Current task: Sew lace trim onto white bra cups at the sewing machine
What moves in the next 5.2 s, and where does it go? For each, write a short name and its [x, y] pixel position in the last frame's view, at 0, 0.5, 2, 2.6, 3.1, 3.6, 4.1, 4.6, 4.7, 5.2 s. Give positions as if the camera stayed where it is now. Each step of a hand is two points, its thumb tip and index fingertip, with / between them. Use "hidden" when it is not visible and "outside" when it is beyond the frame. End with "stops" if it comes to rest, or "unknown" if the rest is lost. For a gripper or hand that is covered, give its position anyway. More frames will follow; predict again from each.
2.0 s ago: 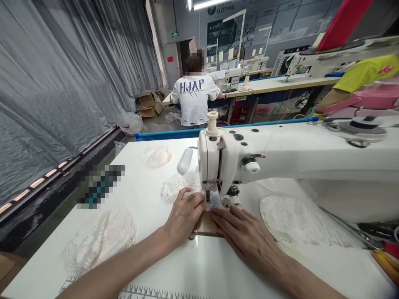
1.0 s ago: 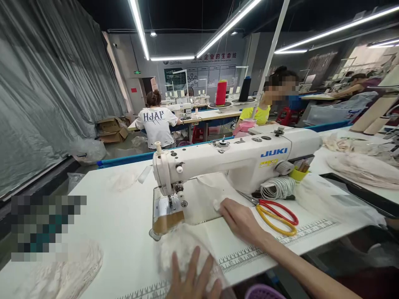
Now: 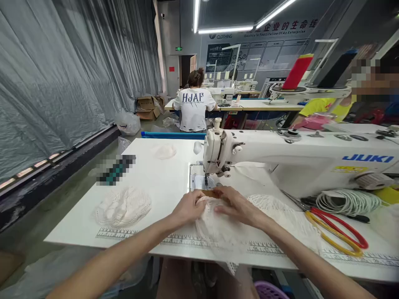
white lace bra cup: [223, 228] [222, 245] [218, 244] [211, 215] [210, 218] [209, 198] [214, 193] stops
left hand: [212, 202]/[208, 202] [224, 230]/[220, 215] [208, 214]/[207, 219] [207, 190]/[208, 194] [205, 191]/[211, 193] [205, 183]/[205, 187] [215, 204]/[211, 200] [211, 197]/[210, 196] [205, 193]/[209, 196] [204, 197]/[208, 201]
right hand: [215, 205]/[214, 193] [218, 222]/[221, 223] [217, 211]/[222, 220] [217, 194]/[213, 193] [213, 202]/[209, 200] [216, 188]/[211, 182] [218, 212]/[215, 201] [216, 200]/[218, 202] [213, 204]/[215, 200] [215, 200]/[214, 200]

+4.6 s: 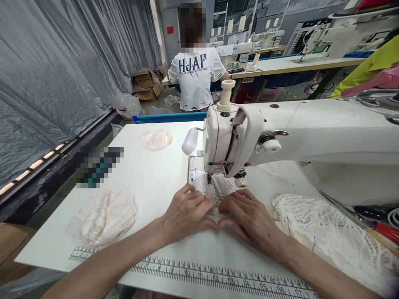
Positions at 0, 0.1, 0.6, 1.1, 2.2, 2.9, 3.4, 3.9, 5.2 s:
white lace bra cup: [218, 195] [217, 195] [216, 196] [216, 194] [216, 186] [208, 175] [206, 171] [195, 170] [186, 235]
left hand: [214, 209]/[212, 207] [205, 202]/[211, 206] [204, 206]/[210, 210] [206, 210]/[212, 215] [210, 208]/[211, 205] [208, 193]/[211, 191] [208, 193]/[209, 195] [190, 191]/[195, 200] [200, 198]/[204, 192]
right hand: [220, 217]/[223, 216] [216, 222]/[220, 212] [220, 215]/[218, 212] [227, 220]/[220, 227] [221, 230]/[216, 200] [216, 221]/[212, 191] [219, 209]/[217, 194] [213, 209]/[214, 190] [226, 221]/[219, 224]

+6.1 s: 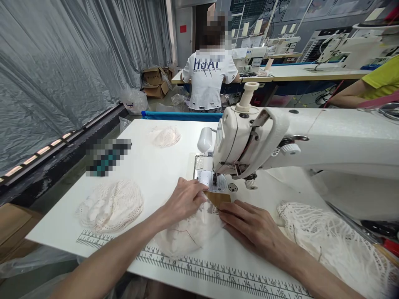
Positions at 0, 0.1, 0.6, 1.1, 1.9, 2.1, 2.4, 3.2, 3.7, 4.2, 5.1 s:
white lace bra cup: [190, 230] [190, 230] [189, 230] [189, 224] [185, 178] [185, 173] [185, 171] [188, 171] [189, 166] [188, 177] [195, 238]
left hand: [202, 194]/[209, 192] [202, 194]/[208, 192] [202, 194]/[209, 191] [200, 189]/[207, 185] [205, 180]/[207, 189] [207, 177]/[208, 186] [208, 176]/[210, 184] [211, 191]/[214, 197] [207, 186]/[215, 186] [206, 200]/[210, 198] [182, 253]/[185, 262]
right hand: [227, 219]/[219, 217] [226, 220]/[219, 217] [230, 219]/[223, 221] [228, 219]/[220, 220] [217, 214]/[216, 202] [219, 210]/[218, 198] [219, 208]/[218, 196] [224, 213]/[218, 205] [223, 210]/[218, 203] [229, 209]/[226, 212] [210, 289]/[207, 256]

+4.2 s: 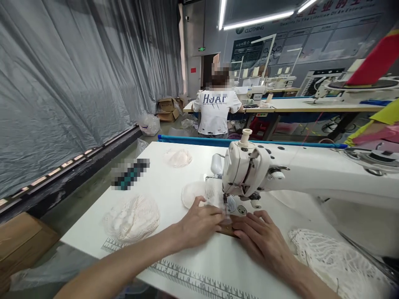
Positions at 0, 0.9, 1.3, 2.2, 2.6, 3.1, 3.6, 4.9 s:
white lace bra cup: [201, 195] [210, 250] [227, 236] [215, 246] outside outside outside outside
left hand: [218, 218]/[221, 217] [197, 266]/[200, 278] outside/[325, 298] [203, 284]/[207, 273] outside outside outside outside
right hand: [240, 227]/[236, 231] [226, 294]/[221, 267] outside outside/[219, 262] outside outside outside outside

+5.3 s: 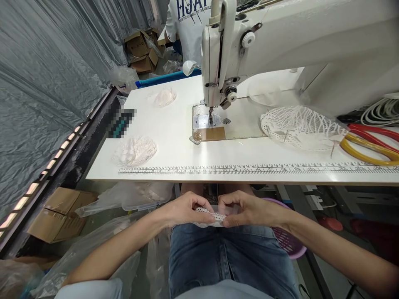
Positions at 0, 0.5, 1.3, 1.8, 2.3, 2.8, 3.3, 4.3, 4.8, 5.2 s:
white lace bra cup: [211, 217] [209, 218] [210, 216] [212, 211] [210, 217] [216, 218] [239, 150] [227, 149] [214, 146] [218, 148]
left hand: [218, 221]/[214, 222] [209, 223]/[206, 221] [208, 230]/[207, 222] [204, 214]/[203, 214] [214, 229]/[207, 219] [208, 223]/[204, 221] [220, 153]/[215, 152] [206, 152]/[214, 155] [204, 152]/[215, 151] [200, 151]/[213, 150]
right hand: [224, 226]/[227, 224] [225, 227]/[223, 227] [218, 220]/[221, 221] [220, 211]/[221, 217] [210, 219]/[217, 224] [228, 228]/[230, 229] [257, 138]/[268, 145] [216, 134]/[210, 133] [219, 144]/[222, 151] [211, 132]/[212, 138]

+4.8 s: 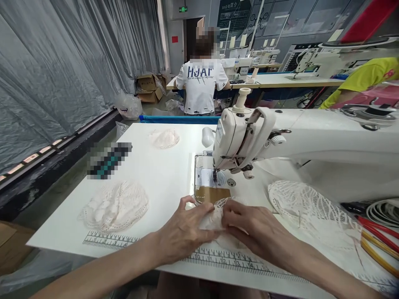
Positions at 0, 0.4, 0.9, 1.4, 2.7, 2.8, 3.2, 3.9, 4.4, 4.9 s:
white lace bra cup: [221, 223] [227, 227] [225, 224] [226, 220] [223, 182] [222, 182] [223, 182] [225, 179] [226, 178] [226, 175]
left hand: [209, 229]/[223, 230] [203, 225]/[220, 228] [199, 225]/[220, 226] [206, 228]/[221, 227] [208, 184]/[217, 183] [208, 184]/[217, 183] [212, 182]/[216, 185] [211, 183]/[215, 187] [211, 183]/[215, 188] [218, 185]/[224, 180]
right hand: [228, 223]/[232, 234] [217, 200]/[218, 206] [216, 197]/[216, 204] [225, 198]/[217, 197] [230, 181]/[225, 178] [229, 185]/[222, 182] [223, 199]/[221, 184] [234, 190]/[220, 193] [229, 193]/[219, 195] [225, 198]/[220, 184]

